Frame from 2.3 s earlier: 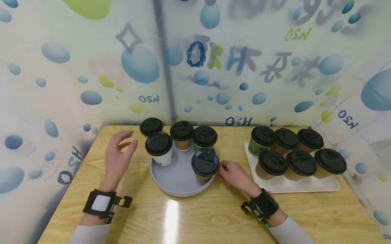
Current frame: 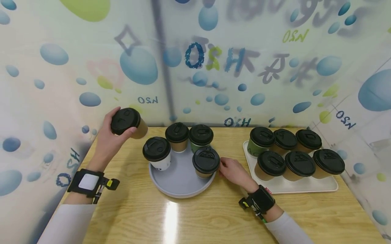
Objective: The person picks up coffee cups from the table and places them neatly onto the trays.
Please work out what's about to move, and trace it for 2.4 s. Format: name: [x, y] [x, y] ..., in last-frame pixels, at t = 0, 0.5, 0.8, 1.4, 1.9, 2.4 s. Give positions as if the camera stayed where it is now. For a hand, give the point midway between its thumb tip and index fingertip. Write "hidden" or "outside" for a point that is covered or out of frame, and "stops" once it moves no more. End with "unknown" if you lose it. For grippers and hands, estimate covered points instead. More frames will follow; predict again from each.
brown paper coffee cup with black lid: [129, 123] [135, 128] [150, 143] [172, 166] [179, 175] [183, 176]
left hand: [123, 117] [130, 124] [146, 139] [171, 163] [180, 175] [182, 176]

